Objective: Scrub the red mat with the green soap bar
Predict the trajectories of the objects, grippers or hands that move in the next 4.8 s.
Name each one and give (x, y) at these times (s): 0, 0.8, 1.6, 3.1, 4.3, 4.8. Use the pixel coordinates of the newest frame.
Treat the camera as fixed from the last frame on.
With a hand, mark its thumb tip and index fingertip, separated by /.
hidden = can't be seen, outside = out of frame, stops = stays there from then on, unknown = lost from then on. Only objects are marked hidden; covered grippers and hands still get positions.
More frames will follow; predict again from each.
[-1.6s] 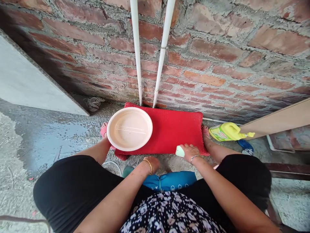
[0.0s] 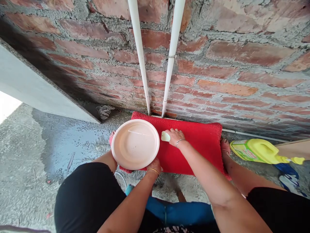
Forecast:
pale green soap bar: (166, 136) (194, 127) (231, 139) (193, 133) (231, 147) (194, 143)
right hand: (170, 139)/(166, 133) (195, 131)/(194, 125) (227, 142)/(231, 136) (196, 139)/(192, 129) (234, 153)/(231, 143) (199, 148)/(195, 139)

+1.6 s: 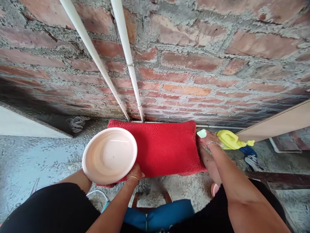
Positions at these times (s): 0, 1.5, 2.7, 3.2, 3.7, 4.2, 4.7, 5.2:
pale green soap bar: (202, 134) (170, 134) (203, 142) (172, 143) (210, 142) (185, 139) (187, 141) (201, 145)
right hand: (199, 138)/(202, 131) (173, 140)/(169, 130) (206, 146)/(203, 138) (176, 148)/(172, 139) (209, 146)/(209, 139) (190, 144)/(186, 134) (192, 148)/(188, 138) (204, 149)/(200, 141)

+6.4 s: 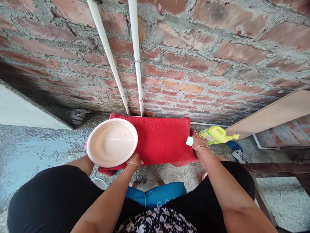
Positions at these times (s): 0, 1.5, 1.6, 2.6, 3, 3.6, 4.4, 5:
pale green soap bar: (190, 141) (192, 148) (190, 150) (170, 163) (155, 138) (158, 131) (160, 143) (166, 141)
left hand: (142, 163)/(138, 159) (144, 170)/(144, 166) (143, 171)/(143, 167) (173, 172)/(168, 156) (158, 145)/(148, 140) (163, 134)/(156, 130) (164, 149)/(157, 143) (167, 147)/(162, 139)
right hand: (191, 144)/(190, 137) (192, 151)/(189, 145) unknown

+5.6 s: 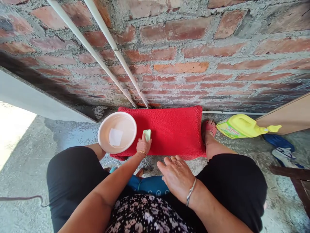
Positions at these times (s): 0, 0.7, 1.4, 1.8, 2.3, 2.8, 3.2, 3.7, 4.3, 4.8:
pale green soap bar: (147, 136) (164, 133) (182, 130) (159, 120) (149, 114) (169, 143) (158, 158) (160, 153) (151, 140) (157, 135)
right hand: (164, 171)/(162, 169) (164, 171)/(160, 167) (165, 170)/(160, 167) (164, 170)/(159, 167) (165, 171)/(159, 167) (169, 167)/(165, 160) (169, 168)/(167, 160) (170, 167)/(168, 158) (166, 171)/(164, 164) (167, 169)/(165, 165)

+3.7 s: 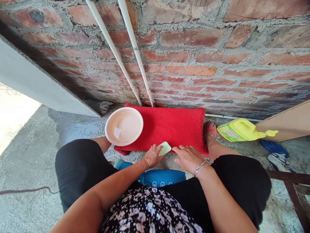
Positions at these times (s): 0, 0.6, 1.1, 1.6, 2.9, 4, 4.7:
pale green soap bar: (164, 148) (156, 136) (162, 132) (166, 129) (170, 123) (177, 124) (176, 125)
left hand: (162, 156)/(161, 145) (160, 143)/(155, 135) (164, 140)/(160, 131) (165, 137)/(164, 128) (170, 130)/(168, 122) (175, 129)/(175, 121) (173, 131)/(174, 124)
right hand: (176, 159)/(174, 151) (172, 162)/(171, 156) (173, 160)/(171, 158) (172, 160)/(169, 159) (164, 165)/(165, 161) (164, 164)/(165, 163) (163, 169)/(162, 163)

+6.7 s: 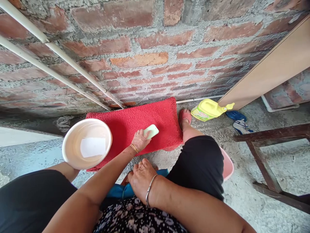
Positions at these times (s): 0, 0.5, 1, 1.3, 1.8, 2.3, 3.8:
pale green soap bar: (151, 132) (148, 128) (152, 114) (160, 114) (159, 109) (161, 146) (161, 146)
left hand: (150, 141)/(150, 133) (149, 137)/(148, 129) (152, 122)/(150, 115) (160, 122)/(158, 114) (161, 116)/(158, 108) (157, 152)/(160, 143) (158, 152)/(161, 143)
right hand: (138, 190)/(136, 179) (137, 192)/(135, 180) (133, 182)/(135, 178) (135, 177)/(137, 173) (135, 180)/(136, 174) stops

